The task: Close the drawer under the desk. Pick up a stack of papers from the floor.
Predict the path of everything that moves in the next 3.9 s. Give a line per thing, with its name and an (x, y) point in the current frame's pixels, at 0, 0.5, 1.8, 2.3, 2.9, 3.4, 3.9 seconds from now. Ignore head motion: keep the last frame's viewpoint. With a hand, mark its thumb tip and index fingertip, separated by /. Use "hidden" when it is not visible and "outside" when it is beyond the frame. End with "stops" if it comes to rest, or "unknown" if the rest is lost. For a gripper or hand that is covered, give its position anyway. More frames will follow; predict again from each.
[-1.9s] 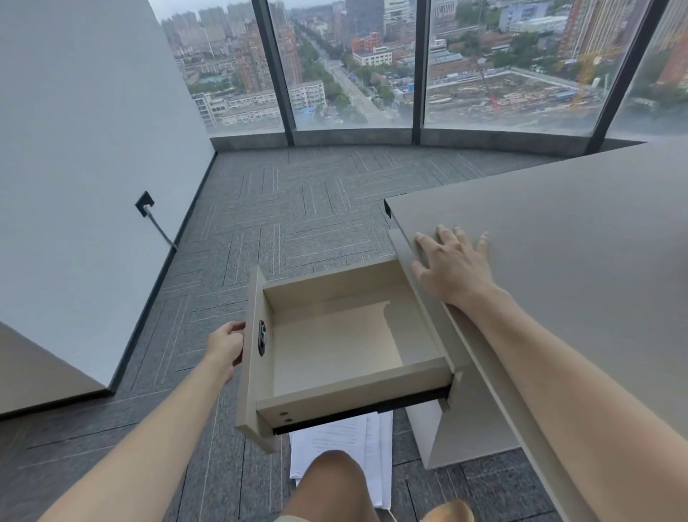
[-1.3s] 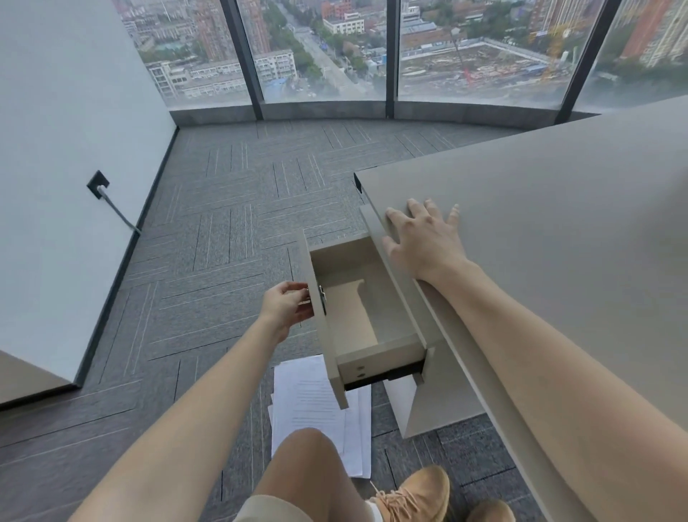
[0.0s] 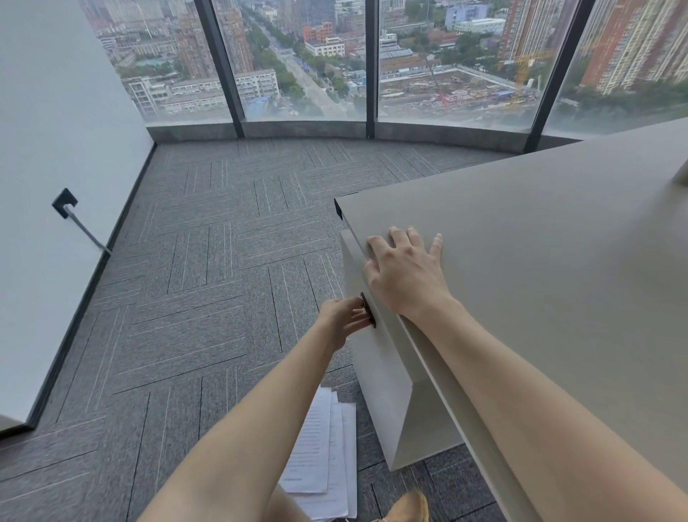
stack of printed white papers: (320, 452) (320, 452) (320, 452) (320, 452) (320, 452) (306, 452) (301, 454)
left hand: (370, 305)/(365, 307) (364, 302)/(362, 309) (189, 356)/(186, 351) (193, 388)/(194, 396) (245, 432)/(241, 437) (261, 464)/(252, 460) (261, 465)/(247, 467)
right hand: (371, 259)/(373, 250) (370, 258)/(372, 248) (242, 347)/(263, 322) (238, 362)/(256, 349) (305, 406)/(308, 402) (324, 448)/(344, 429) (320, 446)/(338, 427)

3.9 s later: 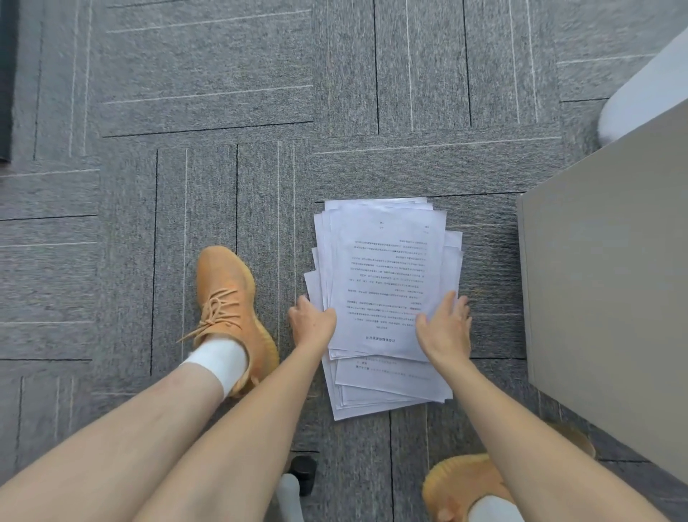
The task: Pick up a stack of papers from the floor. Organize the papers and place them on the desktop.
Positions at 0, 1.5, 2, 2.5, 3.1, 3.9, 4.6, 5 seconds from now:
stack of printed white papers: (385, 303) (378, 292) (366, 230) hidden hidden hidden hidden hidden
left hand: (329, 313)/(307, 302) (327, 291)/(332, 271) (278, 219)/(293, 178) unknown
right hand: (423, 314)/(457, 292) (421, 295)/(417, 289) (442, 253)/(431, 235) unknown

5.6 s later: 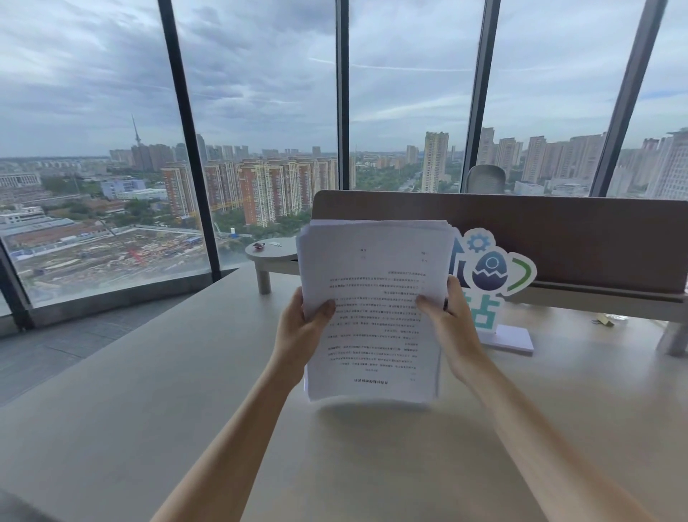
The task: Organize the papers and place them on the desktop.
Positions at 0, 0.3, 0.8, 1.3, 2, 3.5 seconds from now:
stack of printed white papers: (374, 311) (376, 318) (376, 315) (374, 311) (290, 342) (230, 323)
left hand: (332, 308)/(330, 288) (324, 327)/(334, 310) (326, 346)/(334, 336) (328, 359)/(332, 348) (232, 373)/(239, 366) (184, 326)/(186, 321)
right hand: (419, 302)/(421, 284) (415, 300)/(417, 285) (412, 333)/(415, 312) (413, 349)/(415, 329) (340, 356)/(327, 344) (258, 327)/(258, 329)

